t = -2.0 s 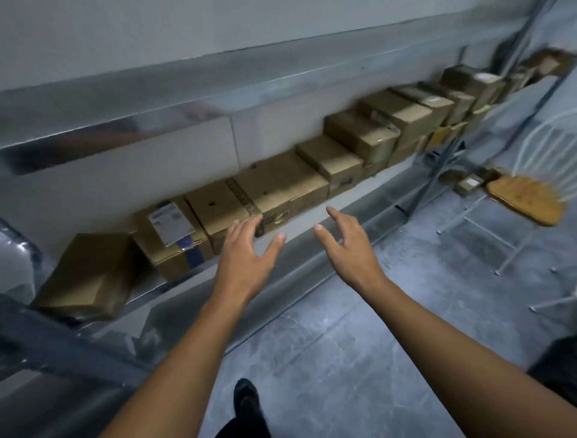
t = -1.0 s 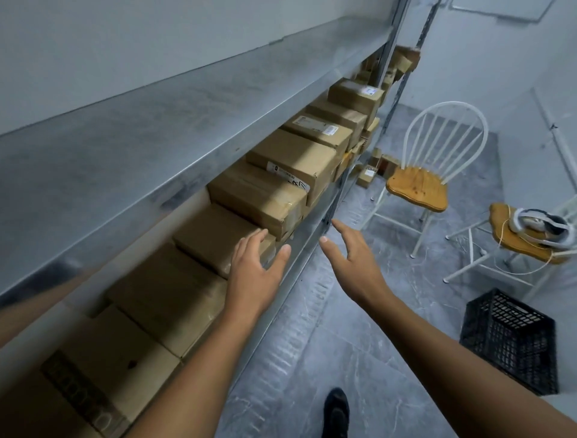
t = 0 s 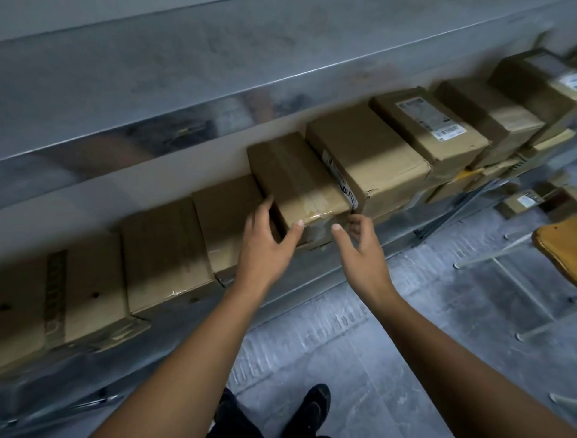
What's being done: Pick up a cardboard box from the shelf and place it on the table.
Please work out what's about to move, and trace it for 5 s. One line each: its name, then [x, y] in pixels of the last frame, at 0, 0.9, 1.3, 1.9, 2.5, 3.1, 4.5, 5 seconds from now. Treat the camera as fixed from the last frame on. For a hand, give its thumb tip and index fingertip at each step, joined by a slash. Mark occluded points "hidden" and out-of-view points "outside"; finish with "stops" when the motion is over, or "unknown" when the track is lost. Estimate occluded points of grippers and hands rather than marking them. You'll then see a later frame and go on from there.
narrow cardboard box with taped center seam: [299, 185] [300, 186] [247, 222] outside outside outside outside outside
left hand: [299, 220]/[270, 194] [288, 210]/[266, 194] [214, 274]/[188, 243] outside unknown
right hand: [335, 224]/[346, 214] [334, 221]/[336, 231] [252, 260]/[278, 228] outside outside unknown

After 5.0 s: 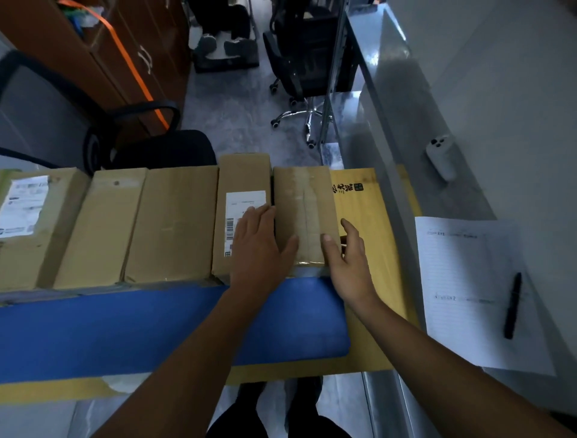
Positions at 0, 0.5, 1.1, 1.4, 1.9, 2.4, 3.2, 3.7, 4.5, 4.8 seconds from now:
narrow cardboard box with taped center seam: [307, 217] [307, 232] stops
left hand: [293, 234]/[270, 207] [333, 281]/[330, 253] outside unknown
right hand: [328, 234]/[344, 217] [380, 304]/[397, 291] outside unknown

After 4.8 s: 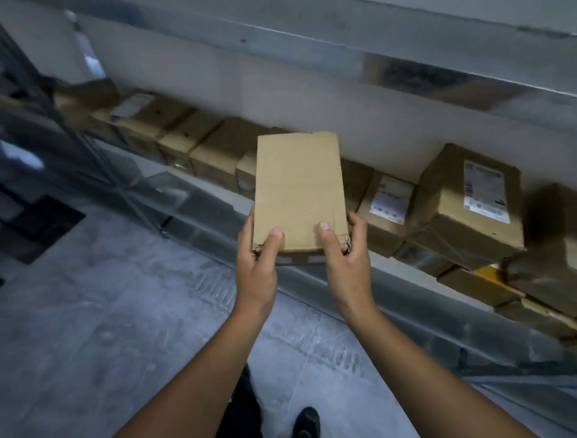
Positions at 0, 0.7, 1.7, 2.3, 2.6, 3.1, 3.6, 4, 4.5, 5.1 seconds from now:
cardboard box with handwritten side label: [300, 194] [8, 214] outside outside outside outside outside outside outside outside
left hand: [279, 229]/[261, 206] outside outside outside outside outside outside outside outside outside
right hand: [325, 224]/[338, 208] [34, 200]/[43, 197] outside outside outside outside outside outside outside outside

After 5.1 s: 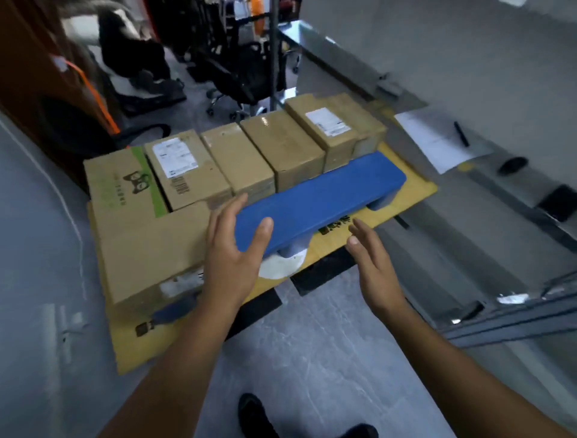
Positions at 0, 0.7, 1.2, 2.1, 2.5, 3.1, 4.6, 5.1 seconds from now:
left hand: [265, 219]/[250, 194] outside unknown
right hand: [350, 235]/[353, 216] outside unknown

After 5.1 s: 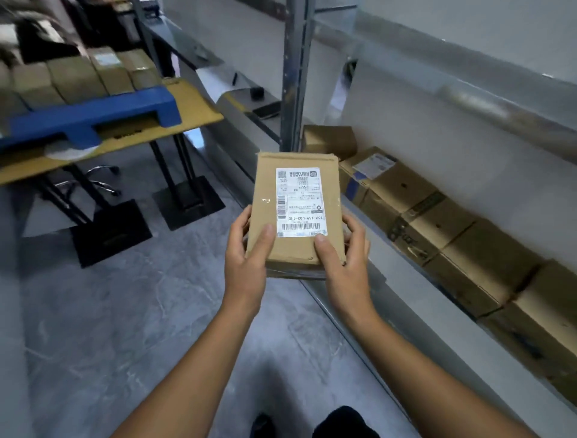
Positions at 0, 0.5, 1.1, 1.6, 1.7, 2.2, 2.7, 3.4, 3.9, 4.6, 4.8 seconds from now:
cardboard box with white shipping label on top: [297, 212] [206, 158] [144, 117] [27, 79] [19, 75] [19, 60] [6, 60] outside [20, 65] [8, 75] [2, 76]
left hand: [271, 223]/[255, 205] [186, 165]/[166, 158] [130, 126]/[113, 123] [15, 92]/outside [6, 87]/outside [1, 69]/outside outside outside [8, 79]/outside outside outside
right hand: [318, 238]/[336, 210] [227, 163]/[236, 149] [164, 110]/[171, 107] [46, 76]/[57, 70] [37, 73]/[49, 68] [39, 64]/[47, 60] [33, 56]/[36, 56] [26, 47]/[51, 48] [43, 66]/[60, 65] [42, 80]/[57, 83] [36, 80]/[53, 83]

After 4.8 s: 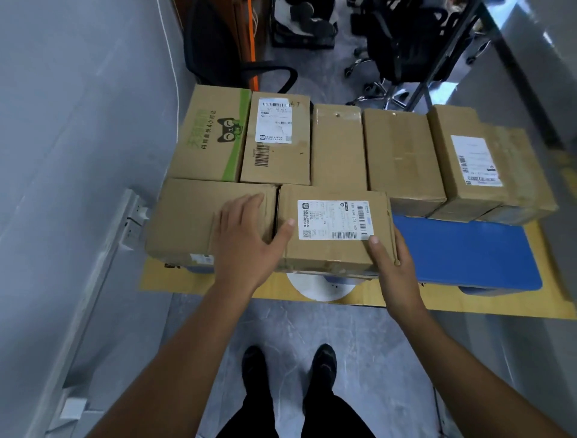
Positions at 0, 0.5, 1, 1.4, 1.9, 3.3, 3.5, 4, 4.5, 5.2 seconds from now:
left hand: [288, 219]/[260, 195] [381, 280]/[367, 243] outside unknown
right hand: [375, 236]/[383, 216] [416, 318]/[454, 291] outside unknown

